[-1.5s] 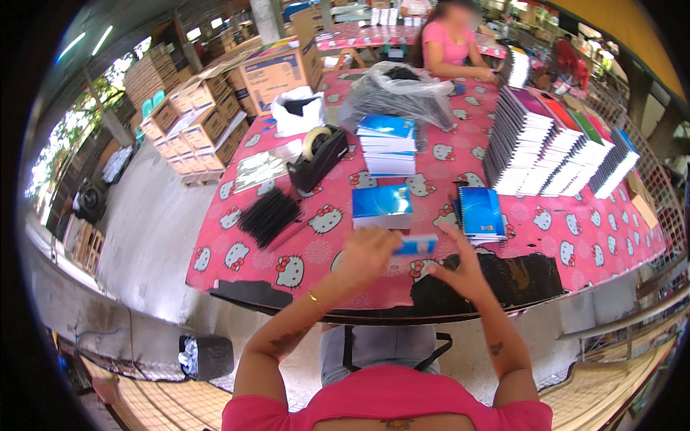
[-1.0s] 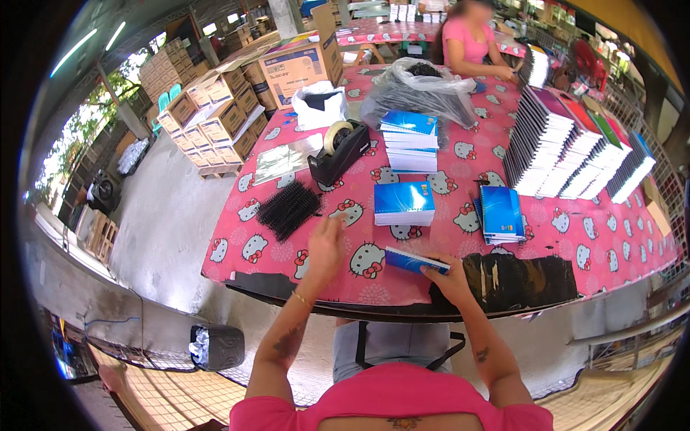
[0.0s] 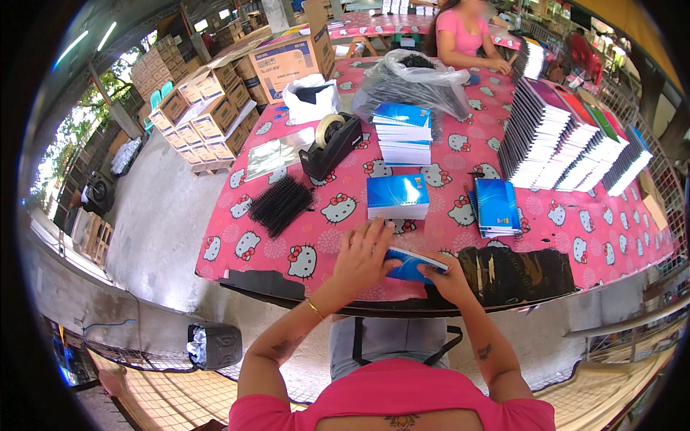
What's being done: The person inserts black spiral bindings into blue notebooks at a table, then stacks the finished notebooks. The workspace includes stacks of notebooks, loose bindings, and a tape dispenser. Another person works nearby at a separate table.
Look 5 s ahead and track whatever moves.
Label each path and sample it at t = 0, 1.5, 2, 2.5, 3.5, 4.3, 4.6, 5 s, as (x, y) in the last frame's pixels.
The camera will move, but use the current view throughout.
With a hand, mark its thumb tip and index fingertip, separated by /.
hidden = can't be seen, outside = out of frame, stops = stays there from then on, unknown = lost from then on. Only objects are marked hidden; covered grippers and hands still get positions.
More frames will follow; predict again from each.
small blue notebook: (414, 265) (403, 265) (395, 268) (392, 266) (400, 274) (504, 195) (492, 200) (501, 202)
small blue notebook: (397, 191) (397, 191) (397, 191) (397, 191) (397, 191) (395, 190) (407, 213) (421, 258)
black spiral binding: (369, 242) (385, 252) (385, 257) (386, 254) (398, 261) (487, 193) (482, 201) (487, 202)
left hand: (393, 260)/(389, 233) (412, 294)/(402, 254) (415, 303)/(406, 265) (420, 300)/(414, 259) (414, 276)/(415, 262) (391, 210)/(395, 195) (390, 226)/(397, 210) (300, 206)/(298, 196)
right hand: (419, 271)/(414, 256) (411, 269)/(405, 252) (408, 282)/(400, 261) (405, 281)/(400, 265) (428, 277)/(427, 271) (517, 200)/(526, 182) (472, 222)/(490, 189) (431, 264)/(437, 250)

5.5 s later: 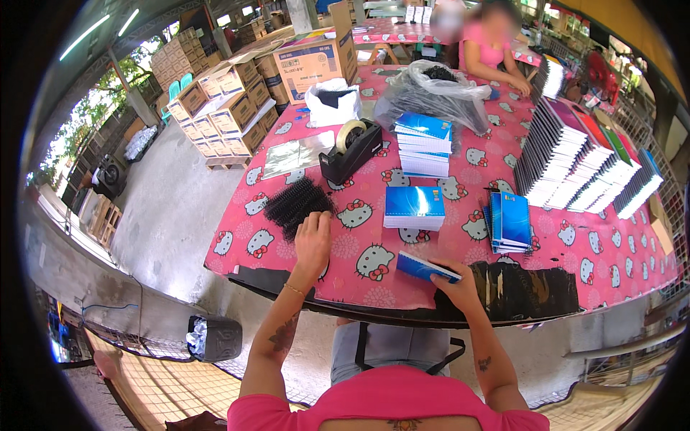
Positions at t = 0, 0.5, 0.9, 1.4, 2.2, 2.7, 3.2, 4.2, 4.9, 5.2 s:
small blue notebook: (428, 269) (425, 270) (426, 271) (431, 269) (427, 274) (423, 274) (417, 270) (427, 276) (512, 217) (514, 217)
small blue notebook: (414, 201) (414, 201) (414, 201) (414, 201) (414, 201) (414, 201) (414, 201) (414, 201) (415, 201) (438, 273)
black spiral binding: (317, 220) (373, 258) (377, 255) (387, 246) (403, 250) (409, 262) (402, 260) (426, 264) (497, 215) (499, 216)
left hand: (330, 226)/(330, 214) (387, 262)/(389, 256) (392, 258)/(393, 250) (412, 286)/(401, 249) (424, 298)/(414, 256) (438, 300)/(430, 253) (443, 295)/(437, 250) (437, 279)/(442, 267) (403, 225)/(415, 211) (421, 273)/(436, 257)
right hand: (433, 278)/(431, 264) (432, 279)/(428, 264) (432, 281)/(428, 268) (432, 278)/(432, 263) (427, 284)/(425, 269) (425, 287)/(421, 273) (429, 284)/(424, 269) (452, 276)/(456, 272) (497, 245)/(508, 213) (440, 281)/(452, 262)

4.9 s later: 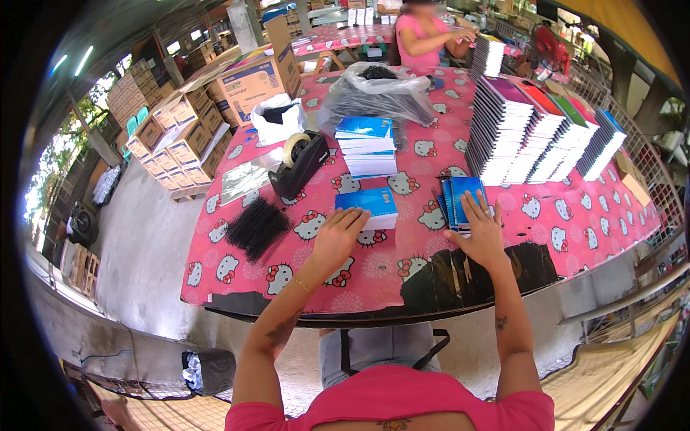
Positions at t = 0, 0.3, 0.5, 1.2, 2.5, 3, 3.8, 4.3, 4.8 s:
small blue notebook: (365, 204) (400, 270) (400, 271) (392, 273) (390, 277) (385, 278) (389, 276) (379, 276) (379, 280)
black spiral binding: hidden hidden (274, 229) (339, 267) (341, 268) (344, 260) (361, 262) (360, 269) (370, 270)
left hand: (357, 229)/(367, 214) (382, 273)/(394, 255) (299, 234)/(297, 224) (352, 271)/(351, 263) (357, 278)/(356, 262) (372, 281)/(350, 244) (399, 292)/(385, 249) (406, 309)/(394, 270) (410, 306)/(403, 274)
right hand: (457, 232)/(463, 199) (405, 278)/(413, 257) (405, 273)/(414, 257) (398, 279)/(395, 269) (397, 281)/(392, 271) (388, 280)/(385, 268) (392, 278)/(387, 267) (394, 286)/(386, 268) (393, 288)/(389, 276)

